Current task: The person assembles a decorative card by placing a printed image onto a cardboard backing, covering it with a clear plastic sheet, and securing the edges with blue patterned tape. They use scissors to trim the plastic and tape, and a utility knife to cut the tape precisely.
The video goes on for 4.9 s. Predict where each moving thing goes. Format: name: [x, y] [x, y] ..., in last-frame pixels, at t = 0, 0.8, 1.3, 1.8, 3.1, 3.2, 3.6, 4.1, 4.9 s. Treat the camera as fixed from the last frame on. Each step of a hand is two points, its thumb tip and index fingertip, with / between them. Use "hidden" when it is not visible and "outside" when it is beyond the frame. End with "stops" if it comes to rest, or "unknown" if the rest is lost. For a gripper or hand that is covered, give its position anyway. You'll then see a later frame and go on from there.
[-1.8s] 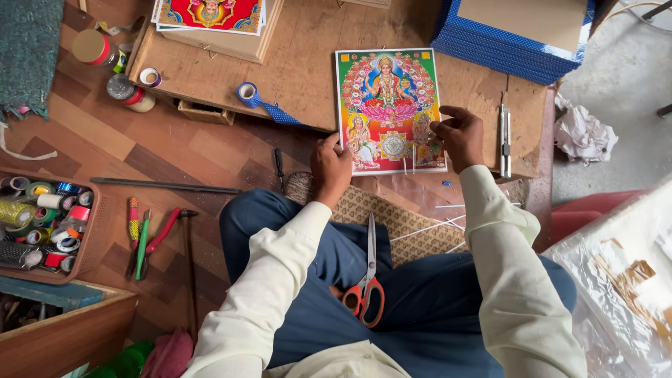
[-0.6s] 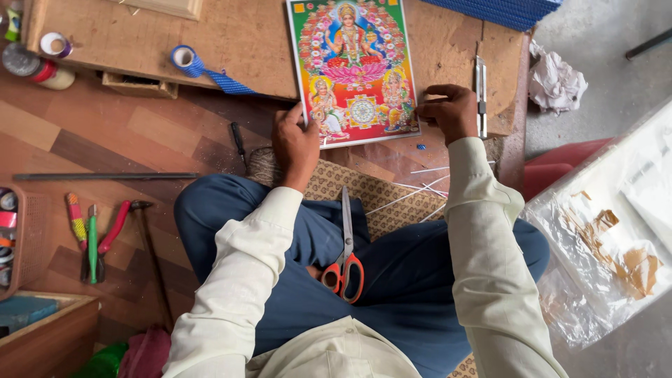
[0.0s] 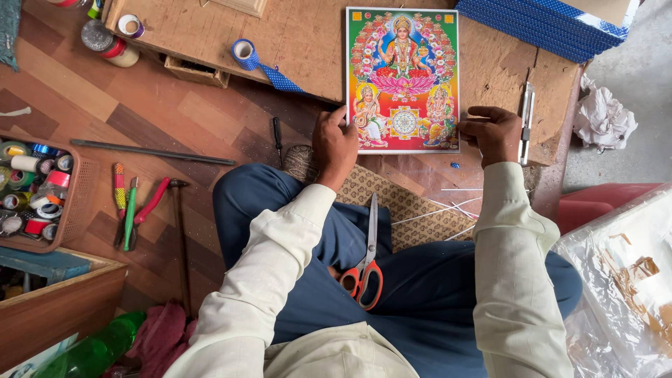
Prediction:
deity picture card with cardboard backing: [402, 81] [403, 89] [403, 92] [399, 81] [399, 95] [399, 96] [396, 101] stops
blue patterned tape roll: [245, 54] [245, 54] [245, 54] [245, 54] [245, 54] [245, 54] [245, 54] [248, 61] [229, 228]
left hand: [352, 125]/[346, 109] [350, 125]/[344, 106] [350, 123]/[343, 104] [337, 119]/[333, 100] [346, 150]/[343, 126] [347, 150]/[344, 128] [309, 116]/[295, 91] [247, 73]/[248, 65] [238, 246]/[232, 245]
right hand: [465, 123]/[469, 112] [463, 122]/[468, 113] [461, 123]/[466, 115] [450, 128]/[457, 121] [447, 154]/[448, 148] [450, 154]/[450, 147] [472, 152]/[487, 146] [314, 131]/[334, 95] [357, 229]/[353, 220]

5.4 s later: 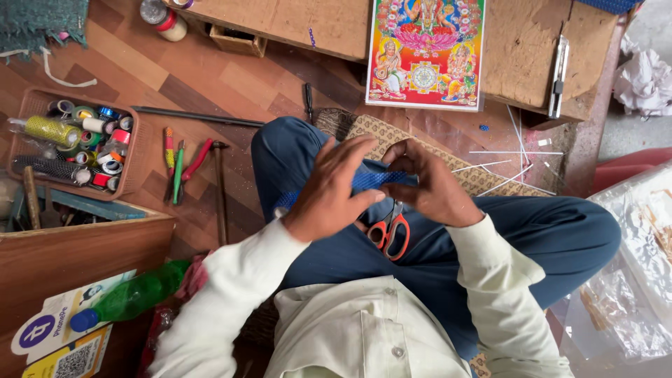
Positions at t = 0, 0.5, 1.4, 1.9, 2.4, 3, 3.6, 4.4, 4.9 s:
blue patterned tape roll: [286, 206] hidden hidden [336, 171] [343, 118] [349, 117] stops
left hand: [378, 194]/[370, 143] [369, 179]/[364, 173] [319, 217]/[299, 162] [348, 181]/[336, 173] [363, 120]/[346, 111] [367, 113]/[359, 110] stops
right hand: [384, 192]/[386, 161] [394, 180]/[392, 159] [389, 183]/[393, 177] [468, 137]/[469, 140] [471, 126]/[470, 131] [478, 122]/[474, 128] [477, 120]/[476, 130] [479, 116]/[477, 128] [478, 117]/[489, 117]

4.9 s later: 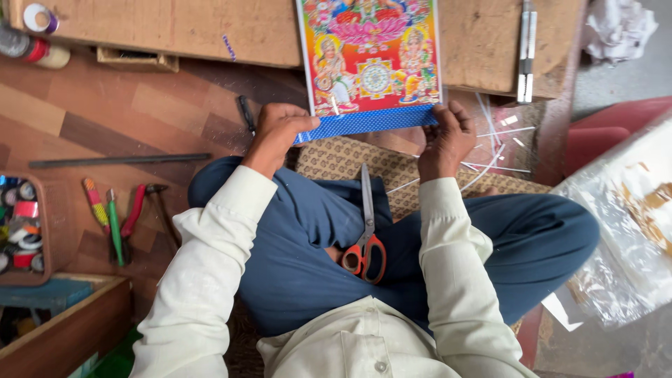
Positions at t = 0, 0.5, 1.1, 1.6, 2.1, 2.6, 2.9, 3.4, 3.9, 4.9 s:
deity picture card with cardboard backing: [369, 58] [370, 41] [365, 43] [370, 54] [373, 62] [364, 39] [363, 55] [367, 63] stops
orange-handled scissors: [368, 232] [368, 232] [368, 232] [368, 232] [368, 232] [368, 232] [368, 232] [366, 226] [349, 237] [330, 189]
left hand: [315, 121]/[313, 121] [319, 117]/[318, 116] [318, 117]/[317, 116] [307, 114]/[311, 84] [308, 98]/[312, 73] [315, 118]/[319, 86] [314, 120]/[321, 87] [311, 120]/[322, 88] stops
right hand: [441, 107]/[453, 103] [367, 132]/[376, 111] [400, 133]/[426, 93] [408, 122]/[423, 99] [419, 101]/[426, 102] [454, 109]/[433, 91] [369, 211]/[378, 196] [350, 259]/[368, 245] [355, 259]/[341, 248] [324, 207]/[323, 192]

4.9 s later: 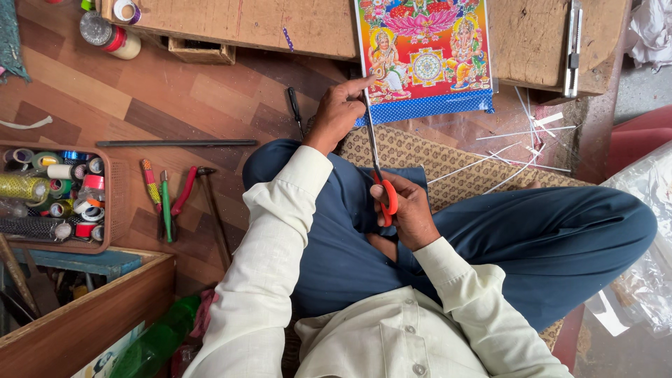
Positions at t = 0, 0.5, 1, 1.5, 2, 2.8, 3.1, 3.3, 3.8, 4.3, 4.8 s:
deity picture card with cardboard backing: [424, 55] [425, 55] [424, 38] [422, 39] [422, 35] [433, 18] [476, 35] [482, 42] [567, 58] [566, 140] [520, 120]
orange-handled scissors: [379, 173] [386, 196] [410, 227] [417, 238] stops
left hand: [359, 107]/[374, 76] [357, 112]/[374, 76] [322, 16]/outside [417, 107]/[414, 67] [412, 110]/[410, 68] [398, 29]/[403, 37] [448, 57]/[453, 44] [462, 80]/[466, 59] [490, 86]/[531, 88] [500, 169]/[524, 144] [449, 154]/[467, 165]
right hand: [376, 188]/[371, 177] [379, 217]/[383, 196] [415, 248]/[411, 229] [441, 102]/[445, 79] [451, 102]/[458, 79] [548, 92]/[554, 86] outside [659, 82]/outside outside outside outside

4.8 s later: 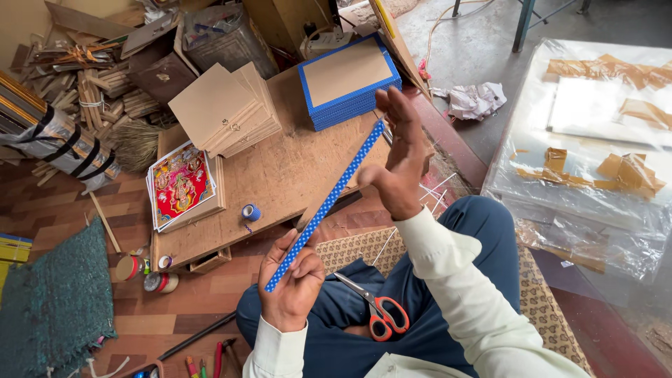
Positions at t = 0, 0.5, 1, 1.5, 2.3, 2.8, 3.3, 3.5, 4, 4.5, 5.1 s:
deity picture card with cardboard backing: [326, 202] [353, 196] [334, 171] [304, 187] [342, 246] [332, 231] [297, 205] [297, 207] [275, 206] [266, 209] [254, 207]
orange-handled scissors: [375, 305] [375, 305] [375, 305] [375, 305] [375, 305] [375, 305] [375, 305] [375, 305] [371, 301] [372, 299] [356, 281]
left hand: [289, 236]/[299, 236] [307, 235]/[308, 238] [286, 228]/[295, 205] [298, 246]/[300, 229] [279, 233]/[285, 232] [271, 219]/[268, 218] [290, 229]/[297, 223] [308, 248]/[306, 245] [291, 242]/[276, 235] [283, 245]/[276, 237] [281, 244]/[272, 234]
right hand: [367, 172]/[393, 99] [385, 164]/[395, 95] [269, 280]/[265, 199] [389, 180]/[384, 167] [371, 185]/[370, 165] [351, 172]/[345, 165] [319, 263]/[295, 251] [326, 270]/[308, 260] [380, 325]/[376, 305] [375, 321]/[377, 295] [352, 318]/[342, 289]

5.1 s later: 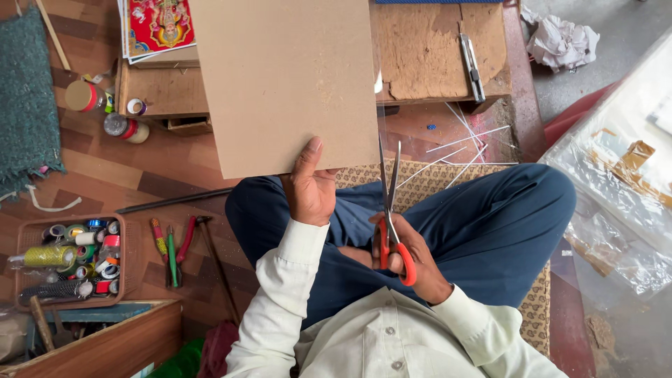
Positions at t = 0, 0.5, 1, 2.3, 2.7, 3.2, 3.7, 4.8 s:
deity picture card with cardboard backing: [291, 82] [300, 81] [305, 74] [349, 96] [353, 98] [359, 118] [359, 138] [344, 129]
orange-handled scissors: [388, 215] [389, 198] [389, 206] [418, 164] [425, 160] [435, 155] [441, 155] [409, 195]
left hand: [316, 145]/[306, 127] [322, 151]/[311, 133] [326, 154]/[313, 137] [346, 185]/[337, 159] [347, 194]/[340, 167] [348, 207]/[344, 184] [340, 221]/[338, 200] [339, 208]/[330, 181]
right hand: [392, 263]/[370, 219] [380, 240]/[371, 209] [367, 240]/[370, 211] [394, 200]/[393, 163] [396, 189]/[403, 154] [401, 181]/[411, 150] [408, 171]/[417, 152] [372, 221]/[382, 193]

